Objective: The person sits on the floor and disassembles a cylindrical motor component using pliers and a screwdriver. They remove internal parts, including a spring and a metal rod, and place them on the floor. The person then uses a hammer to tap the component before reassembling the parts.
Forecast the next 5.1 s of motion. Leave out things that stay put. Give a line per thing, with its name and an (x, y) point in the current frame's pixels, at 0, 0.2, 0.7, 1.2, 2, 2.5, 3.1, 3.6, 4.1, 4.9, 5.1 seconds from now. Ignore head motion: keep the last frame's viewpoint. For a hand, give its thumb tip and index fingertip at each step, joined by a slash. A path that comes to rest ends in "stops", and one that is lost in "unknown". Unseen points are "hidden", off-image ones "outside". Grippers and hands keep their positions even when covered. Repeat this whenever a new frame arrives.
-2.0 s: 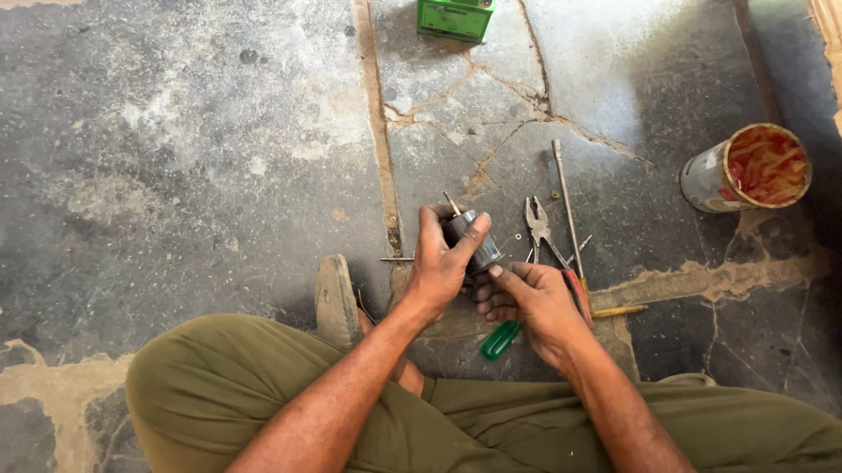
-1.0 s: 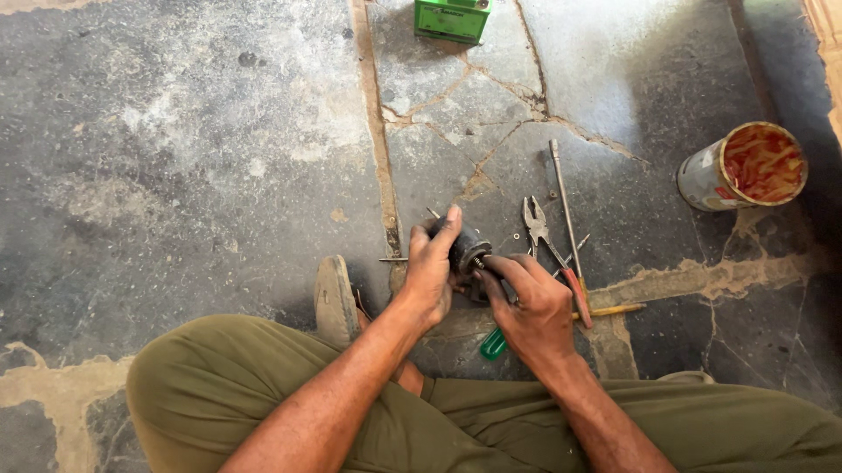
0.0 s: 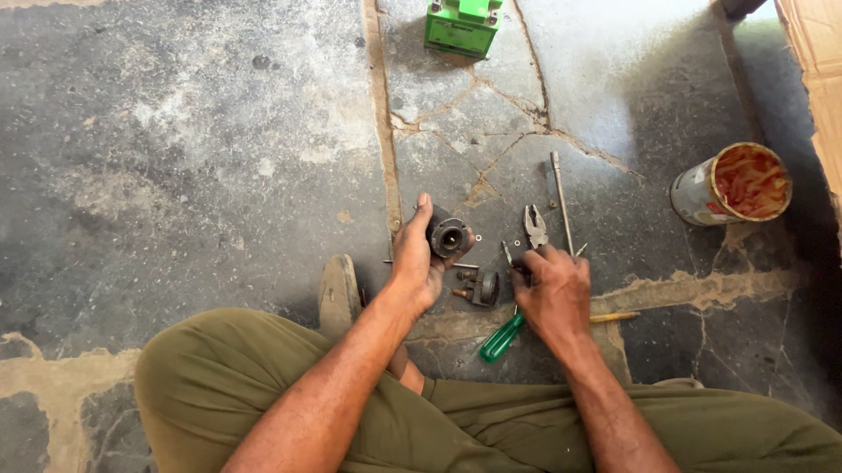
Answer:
dark cylindrical motor housing: (447, 235) (446, 236) (441, 237) (464, 254) (487, 247) (520, 241) (547, 239) (594, 233) (531, 211) (508, 203) (514, 194)
metal rod with copper contact plate: hidden hidden hidden hidden hidden (481, 213) (457, 204) (459, 201) (439, 202) (456, 199) (467, 206)
left hand: (422, 197)/(443, 217) (422, 198)/(444, 218) (421, 201)/(443, 219) (449, 207)/(469, 231) (460, 214)/(474, 225) (486, 221)/(486, 217) (452, 196)/(444, 188) (441, 186)/(444, 189) (425, 171)/(442, 184) (436, 173)/(445, 178) (450, 176)/(459, 184)
right hand: (515, 276)/(522, 264) (515, 281)/(523, 265) (514, 279)/(522, 264) (486, 269)/(505, 236) (492, 279)/(510, 226) (523, 269)/(541, 225) (561, 260)/(566, 224) (580, 251)/(586, 210) (499, 232)/(530, 192) (495, 228)/(534, 167) (515, 251)/(551, 193)

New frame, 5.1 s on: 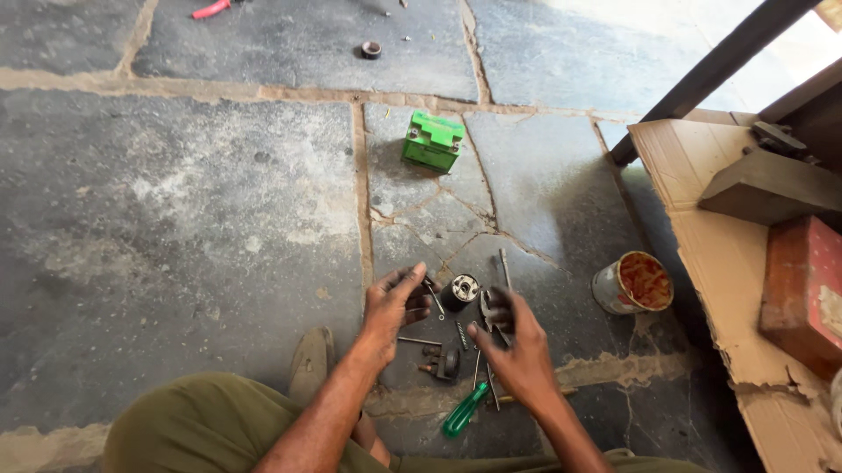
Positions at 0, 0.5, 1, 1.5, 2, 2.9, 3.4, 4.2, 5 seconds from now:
metal rod with copper contact plate: (433, 294) (475, 361) (497, 335) (483, 329) (471, 305) (440, 271) (443, 276) (454, 286) (455, 285)
pliers with one red handle: (491, 311) (491, 311) (491, 311) (491, 311) (491, 311) (559, 307) (472, 334) (461, 346) (464, 346)
left hand: (421, 270)/(426, 277) (471, 328)/(469, 336) (484, 318)/(485, 331) (481, 325)/(484, 314) (457, 301)/(463, 294) (431, 277)/(434, 270) (434, 278)/(439, 265) (446, 287)/(446, 269) (449, 294)/(454, 277)
right hand: (471, 333)/(498, 287) (501, 386)/(507, 360) (522, 341)/(523, 327) (538, 313)/(533, 306) (488, 376)/(513, 326) (560, 334)/(539, 312) (474, 381)/(462, 375) (468, 386)/(451, 387) (476, 381)/(462, 394)

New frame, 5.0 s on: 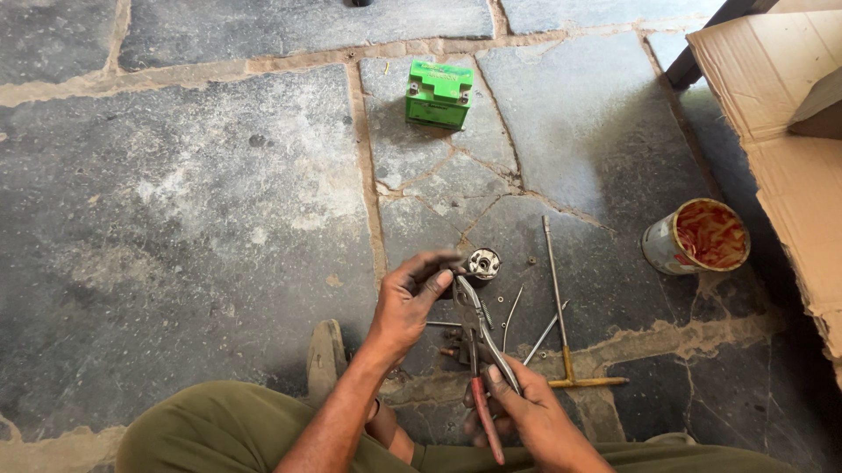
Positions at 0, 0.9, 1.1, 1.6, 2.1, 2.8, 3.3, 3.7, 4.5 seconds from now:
metal rod with copper contact plate: (457, 268) (455, 273) (452, 270) (455, 274) (456, 279) (459, 280) (463, 284) (463, 279) (461, 275)
left hand: (450, 279)/(455, 259) (446, 275)/(457, 263) (443, 276)/(454, 259) (447, 279)/(459, 263) (446, 282)/(460, 269) (453, 288)/(463, 274) (454, 291)/(466, 277) (452, 288)/(464, 274) (447, 282)/(460, 272)
right hand: (489, 369)/(476, 382) (485, 362)/(468, 378) (488, 362)/(469, 368) (484, 366)/(470, 377) (489, 366)/(475, 385) (489, 364)/(472, 378) (495, 373)/(479, 394) (495, 370)/(483, 394) (505, 373)/(459, 377)

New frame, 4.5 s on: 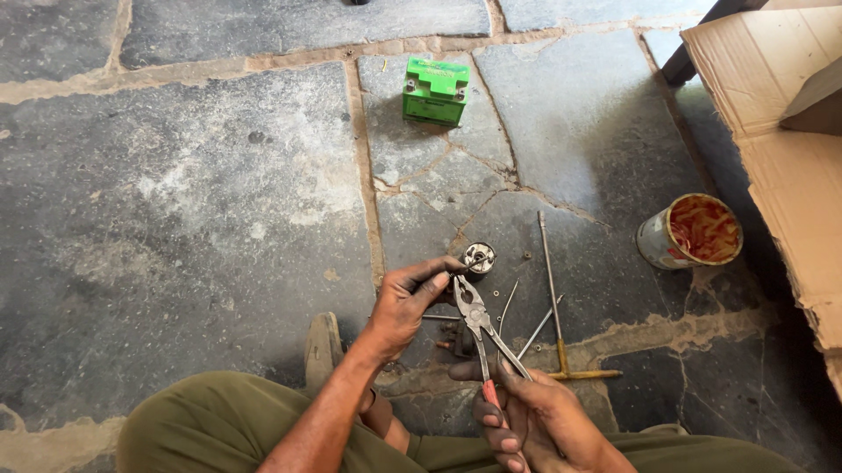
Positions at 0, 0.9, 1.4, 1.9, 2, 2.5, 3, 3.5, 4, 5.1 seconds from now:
metal rod with copper contact plate: (460, 271) (447, 275) (449, 262) (460, 258) (457, 262) (469, 256) (467, 260) (471, 266) (446, 269) (428, 254)
pliers with one red handle: (479, 328) (482, 328) (497, 307) (483, 321) (483, 321) (483, 319) (485, 319) (484, 324) (475, 319) (455, 308)
left hand: (447, 278)/(460, 268) (439, 273)/(453, 262) (439, 271)/(439, 243) (447, 279)/(443, 256) (447, 279)/(444, 256) (451, 280)/(455, 259) (447, 275)/(458, 257) (451, 282)/(463, 262) (443, 281)/(454, 248) (417, 260)/(425, 260)
right hand: (504, 368)/(458, 372) (499, 362)/(487, 388) (508, 348)/(508, 322) (500, 354)/(482, 352) (501, 356)/(485, 361) (502, 355)/(483, 365) (502, 355)/(483, 363) (498, 357)/(483, 370) (486, 357)/(488, 378) (487, 362)/(490, 324)

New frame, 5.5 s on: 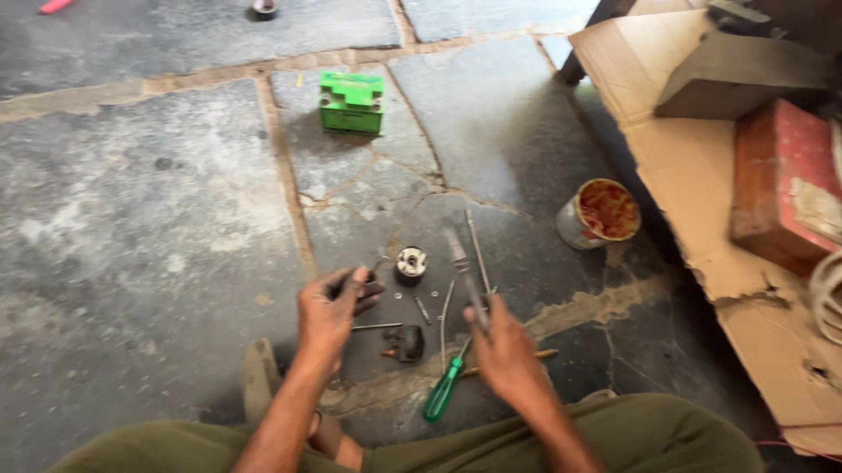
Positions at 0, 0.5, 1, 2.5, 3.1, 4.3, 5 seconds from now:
metal rod with copper contact plate: (371, 273) (400, 306) (405, 296) (404, 308) (395, 304) (399, 299) (395, 294)
pliers with one red handle: (467, 276) (469, 281) (445, 262) stops
left hand: (360, 272)/(369, 275) (394, 298)/(386, 296) (396, 289)/(395, 302) (390, 305)/(393, 294) (380, 301)/(374, 280) (381, 296)/(383, 285) (377, 290)/(377, 278)
right hand: (467, 312)/(479, 309) (467, 326)/(496, 310) (420, 311)/(427, 277) (436, 300)/(438, 292) (436, 318)/(430, 304) (434, 305)/(435, 292) (439, 309)/(436, 297)

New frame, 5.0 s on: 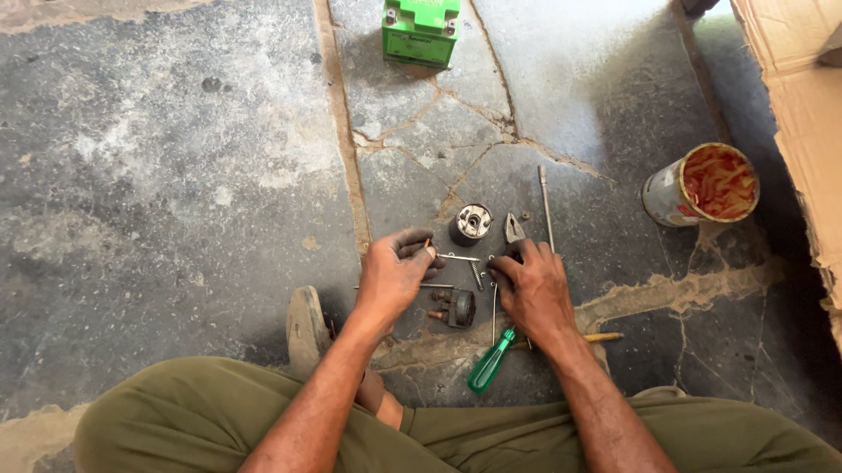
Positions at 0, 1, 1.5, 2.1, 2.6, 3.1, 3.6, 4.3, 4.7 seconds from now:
metal rod with copper contact plate: (450, 256) (463, 265) (465, 268) (444, 247) (457, 258) (459, 260) (454, 249) (463, 256) (470, 255)
left hand: (431, 250)/(431, 236) (446, 259)/(446, 241) (451, 262)/(456, 244) (424, 248)/(424, 227) (437, 255)/(436, 233) (442, 259)/(440, 237) (439, 258)/(444, 233) (449, 265)/(450, 237) (452, 270)/(453, 241)
right hand: (497, 277)/(494, 263) (462, 288)/(476, 253) (471, 280)/(473, 260) (518, 259)/(523, 241) (512, 283)/(501, 259) (512, 280)/(501, 257) (477, 269)/(489, 246) (491, 254)/(497, 249) (485, 262)/(491, 244)

